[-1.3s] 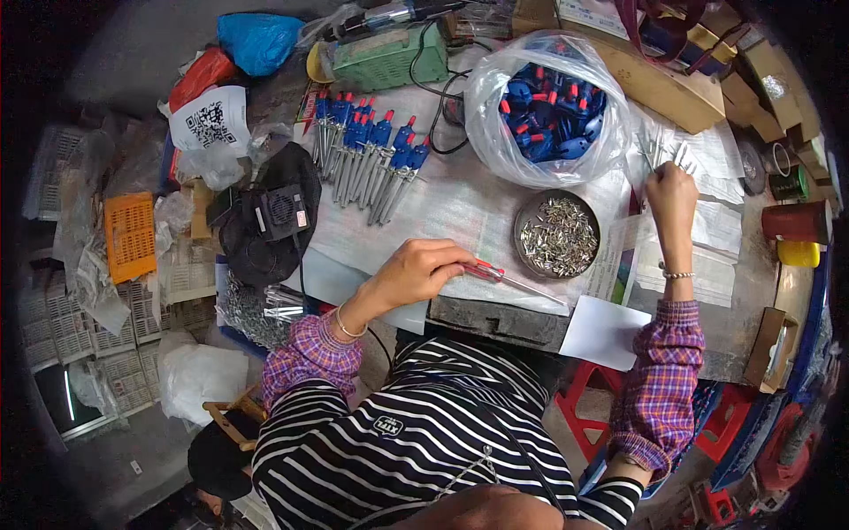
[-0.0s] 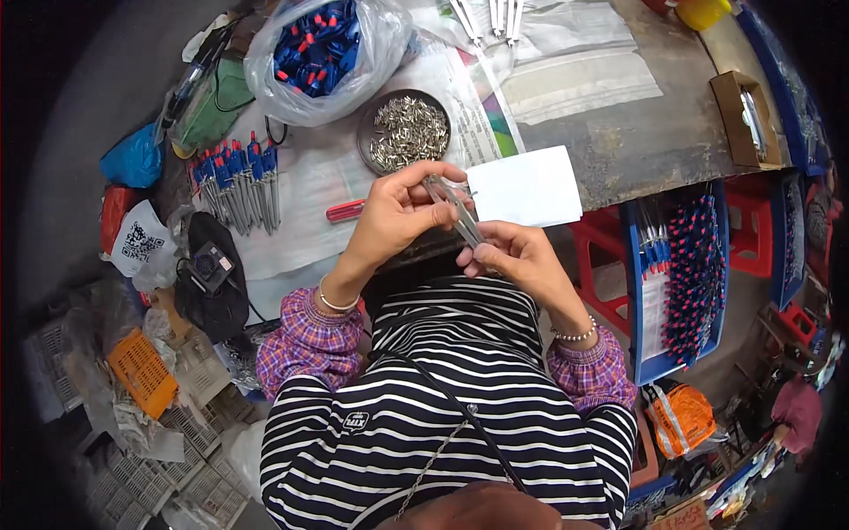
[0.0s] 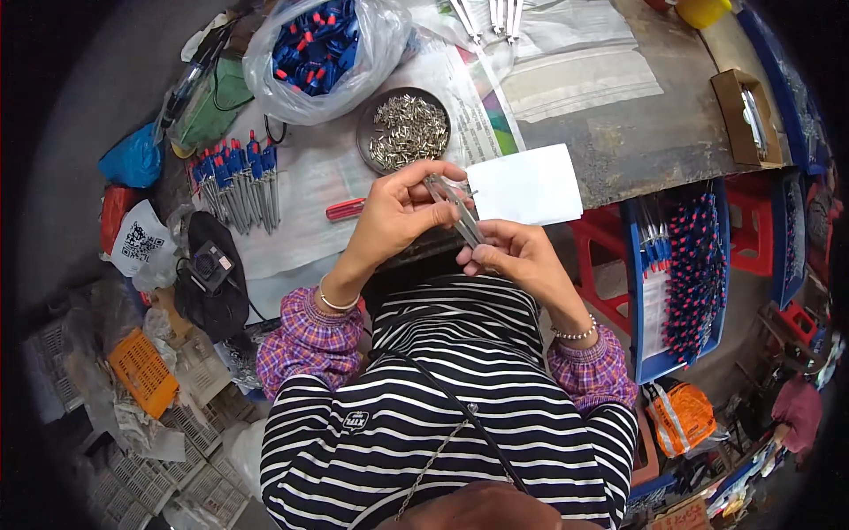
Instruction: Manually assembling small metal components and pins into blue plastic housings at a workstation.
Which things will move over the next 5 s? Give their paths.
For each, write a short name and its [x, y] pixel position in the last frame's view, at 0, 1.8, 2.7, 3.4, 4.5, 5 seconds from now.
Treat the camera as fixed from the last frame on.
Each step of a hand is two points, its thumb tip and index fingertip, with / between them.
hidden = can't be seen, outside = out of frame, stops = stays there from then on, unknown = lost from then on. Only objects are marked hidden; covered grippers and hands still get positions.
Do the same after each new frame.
red-handled screwdriver: [361, 207] [520, 230] [376, 208] [363, 206] stops
metal compass legs: [455, 212] [508, 235] [492, 246] [468, 252] stops
left hand: [457, 210]/[461, 174] [463, 248]/[477, 232] [355, 223]/[366, 201] [324, 40]/[325, 23] [313, 14]/[329, 1] [315, 24]/[319, 15]
right hand: [476, 248]/[461, 236] [516, 257]/[520, 244] [491, 260]/[483, 250] [471, 265]/[464, 272] stops

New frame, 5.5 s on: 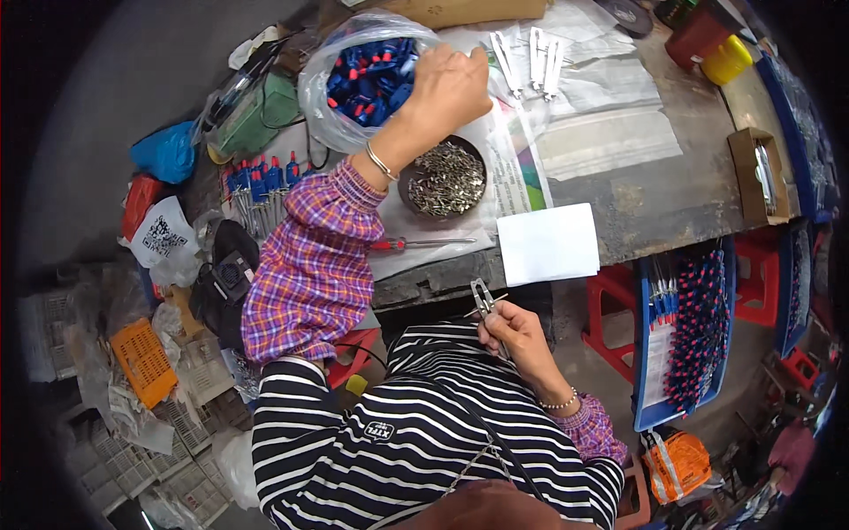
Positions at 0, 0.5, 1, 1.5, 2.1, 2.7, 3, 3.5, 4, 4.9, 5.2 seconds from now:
metal compass legs: [484, 302] [494, 290] [484, 296] [489, 295] [488, 296] [481, 310] [476, 321] stops
blue plastic housing with red tip: [427, 139] [480, 240] [470, 256] [470, 256] [471, 262] [462, 292] [458, 306] stops
left hand: [470, 78]/[468, 69] [487, 220]/[492, 219] [460, 232]/[472, 226] [463, 227]/[465, 220] [462, 234]/[463, 228] [454, 303]/[471, 278] [451, 318]/[465, 297] [449, 323]/[462, 303] [447, 311]/[457, 292] stops
right hand: [487, 316]/[477, 320] [497, 305]/[488, 313] [489, 310]/[479, 318] [491, 307]/[487, 319] [491, 309]/[489, 313] [483, 317]/[478, 324] [477, 324]/[476, 337] [473, 329]/[474, 345] [478, 323]/[476, 336] stops

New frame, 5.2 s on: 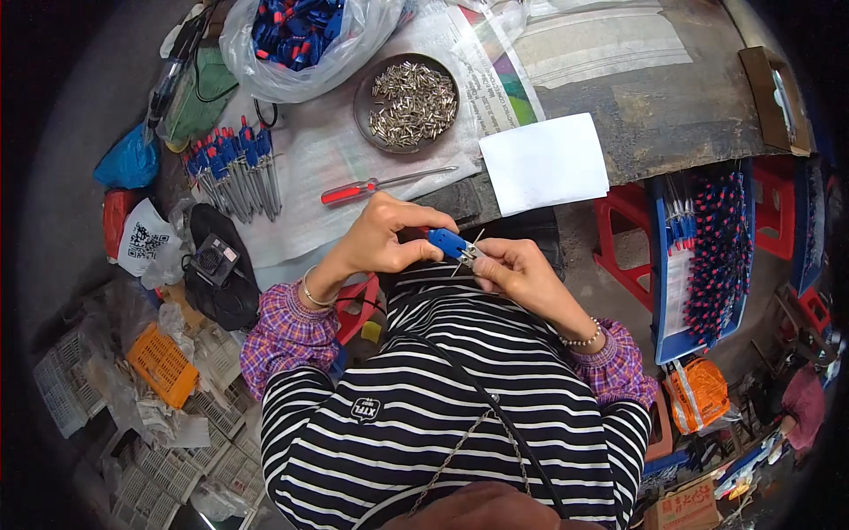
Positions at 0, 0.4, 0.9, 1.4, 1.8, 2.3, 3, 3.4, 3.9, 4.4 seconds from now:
metal compass legs: [471, 256] [471, 257] [486, 241] [489, 234] [486, 229] [483, 233] stops
blue plastic housing with red tip: [447, 242] [447, 244] [467, 216] [473, 207] [470, 202] [470, 210] [466, 209] [459, 214] [462, 217] [467, 211]
small metal pin: hidden hidden hidden [407, 105] [439, 169] [465, 204] hidden hidden hidden hidden
left hand: [439, 257]/[448, 231] [436, 256]/[445, 232] [419, 121]/[423, 94] [394, 108]/[401, 99] [421, 164]/[432, 152] [452, 212]/[456, 200] [457, 217]/[457, 181] [448, 220]/[454, 189] [451, 221]/[458, 194] [458, 217]/[466, 182]
right hand: [473, 262]/[473, 275] [472, 265]/[476, 280] [486, 249]/[480, 259] [489, 241]/[484, 251] [486, 240]/[476, 242] [482, 244]/[475, 252] [484, 246]/[481, 244] [482, 249]/[478, 239] [485, 254]/[478, 236] [487, 249]/[483, 260]

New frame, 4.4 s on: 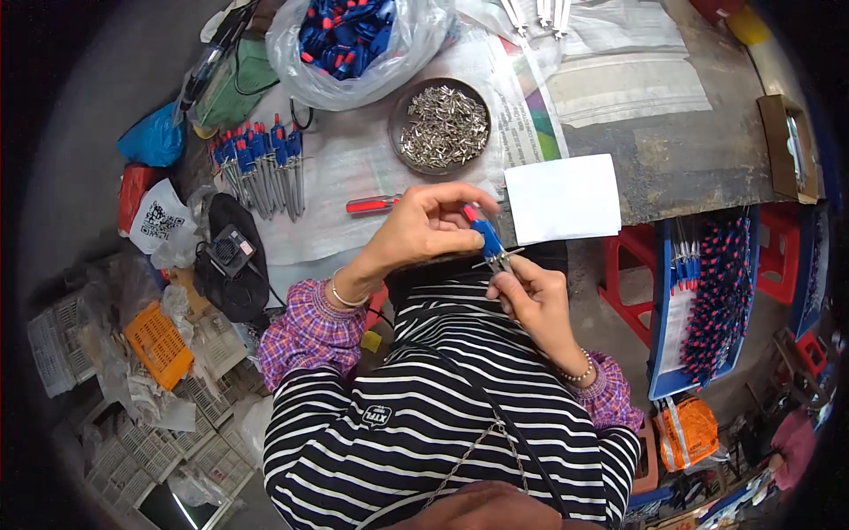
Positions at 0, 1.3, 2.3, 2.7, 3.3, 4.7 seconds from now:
red-handled screwdriver: [393, 201] [393, 201] [393, 201] [393, 201] [393, 201] [526, 234]
metal compass legs: [500, 264] [501, 258] [502, 252] [499, 258] [496, 263] [530, 246]
blue plastic housing with red tip: [486, 236] [486, 229] [492, 223] [489, 230] [481, 235] [524, 218]
small metal pin: hidden [421, 140] [485, 224] [484, 231] hidden hidden
left hand: [477, 241]/[488, 208] [413, 142]/[419, 135] [475, 228]/[477, 217] [477, 233]/[476, 224] [476, 241]/[480, 210] [519, 242]/[523, 223]
right hand: [501, 274]/[495, 284] [499, 268]/[492, 276] [501, 261]/[492, 270] [497, 270]/[489, 278] [494, 275]/[484, 275] [531, 250]/[517, 254]

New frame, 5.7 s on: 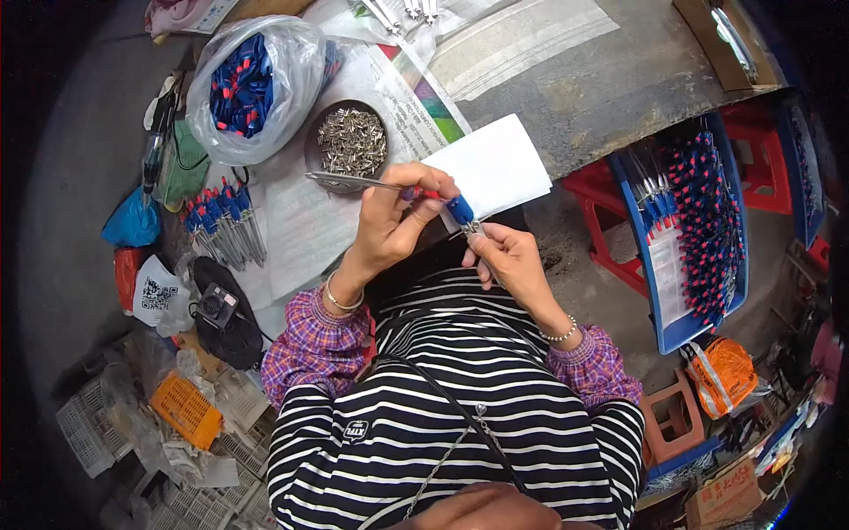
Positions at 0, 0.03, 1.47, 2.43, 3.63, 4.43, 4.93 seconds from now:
red-handled screwdriver: [395, 189] [395, 189] [328, 233] [317, 237] stops
metal compass legs: [475, 232] [475, 232] [446, 254] [231, 235] hidden hidden hidden
blue plastic housing with red tip: [459, 209] [459, 209] [424, 224] [211, 207] hidden hidden hidden
metal compass legs: [381, 15] [381, 15] [381, 15] [381, 15] [381, 15] [389, 9] [406, 202]
left hand: [436, 200]/[433, 185] [433, 200]/[431, 185] [343, 238]/[336, 211] [215, 203]/[202, 185] [270, 193]/[272, 174] [326, 200]/[318, 170] [390, 212]/[387, 184]
right hand: [472, 237]/[462, 243] [472, 237]/[462, 243] [441, 259]/[436, 264] [423, 240]/[412, 219] [402, 15]/outside [407, 24]/[401, 9] [431, 221]/[425, 208]

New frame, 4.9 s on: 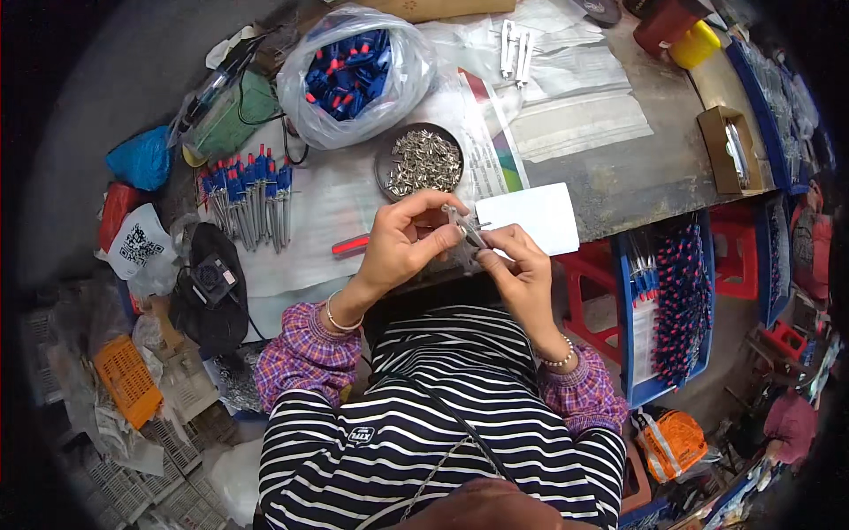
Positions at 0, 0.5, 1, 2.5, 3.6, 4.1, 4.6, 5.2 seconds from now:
metal compass legs: [468, 231] [468, 246] [470, 247] [468, 258] stops
left hand: [457, 234]/[460, 210] [461, 231]/[464, 217] [461, 237]/[464, 215] [463, 245]/[457, 250] [462, 246]/[463, 234] [461, 258]/[454, 260] [465, 263]/[455, 261] [462, 264]/[458, 251]
right hand: [483, 253]/[480, 240] [468, 265]/[452, 253] [465, 267]/[452, 256] [463, 281]/[453, 279] [463, 284]/[454, 286] [462, 288]/[455, 292] [463, 286]/[452, 282] [465, 287]/[455, 285]

